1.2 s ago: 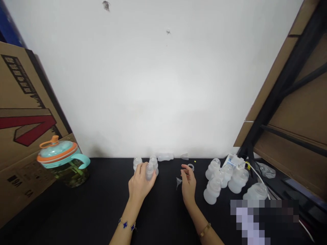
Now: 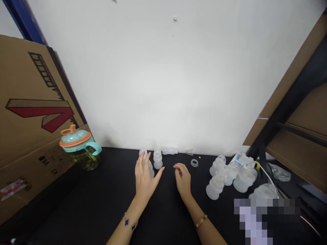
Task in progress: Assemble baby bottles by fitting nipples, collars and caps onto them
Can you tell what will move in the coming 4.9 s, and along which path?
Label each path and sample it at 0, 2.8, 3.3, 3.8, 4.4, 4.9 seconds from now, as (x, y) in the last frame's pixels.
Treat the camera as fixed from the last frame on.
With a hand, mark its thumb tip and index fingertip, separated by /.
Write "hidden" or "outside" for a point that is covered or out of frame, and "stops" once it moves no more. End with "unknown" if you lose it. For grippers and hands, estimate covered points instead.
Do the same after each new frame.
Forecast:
translucent collar ring: (194, 163) (194, 163) (194, 163) (189, 165) (183, 168) (173, 172)
right hand: (178, 169)/(173, 168) (183, 168)/(187, 162) (188, 167)/(188, 163) (190, 167)/(189, 162) (182, 167)/(181, 162) (178, 166)/(177, 164)

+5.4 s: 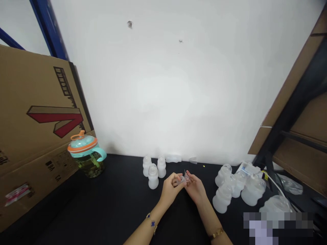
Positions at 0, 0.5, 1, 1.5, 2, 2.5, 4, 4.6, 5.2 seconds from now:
left hand: (186, 183)/(180, 182) (185, 185)/(181, 175) (182, 182)/(181, 172) (179, 180)/(178, 170) (181, 182)/(179, 171) (181, 178)/(179, 172) (183, 186)/(184, 174) (180, 180)/(183, 178) (179, 177)/(181, 176)
right hand: (188, 174)/(188, 172) (187, 176)/(186, 170) (189, 173)/(186, 170) (190, 175)/(187, 170) (191, 176)/(188, 171) (188, 177)/(187, 173) (182, 175)/(182, 175) stops

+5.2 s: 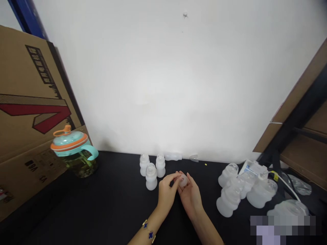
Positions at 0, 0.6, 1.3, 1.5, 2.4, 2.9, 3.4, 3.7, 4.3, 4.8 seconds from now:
translucent collar ring: (183, 180) (178, 176) stops
clear silicone nipple: (183, 180) (178, 176) stops
left hand: (180, 178)/(182, 176) (175, 172)/(175, 173) (173, 170)/(174, 171) (179, 175)/(177, 171) (177, 178)/(178, 173) (177, 180)/(177, 174) (176, 178)/(177, 174) (176, 177)/(178, 177) stops
right hand: (186, 174)/(182, 173) (183, 174)/(180, 173) (177, 178)/(177, 175) (179, 177)/(179, 175) (178, 178)/(176, 178) (179, 179)/(176, 181) stops

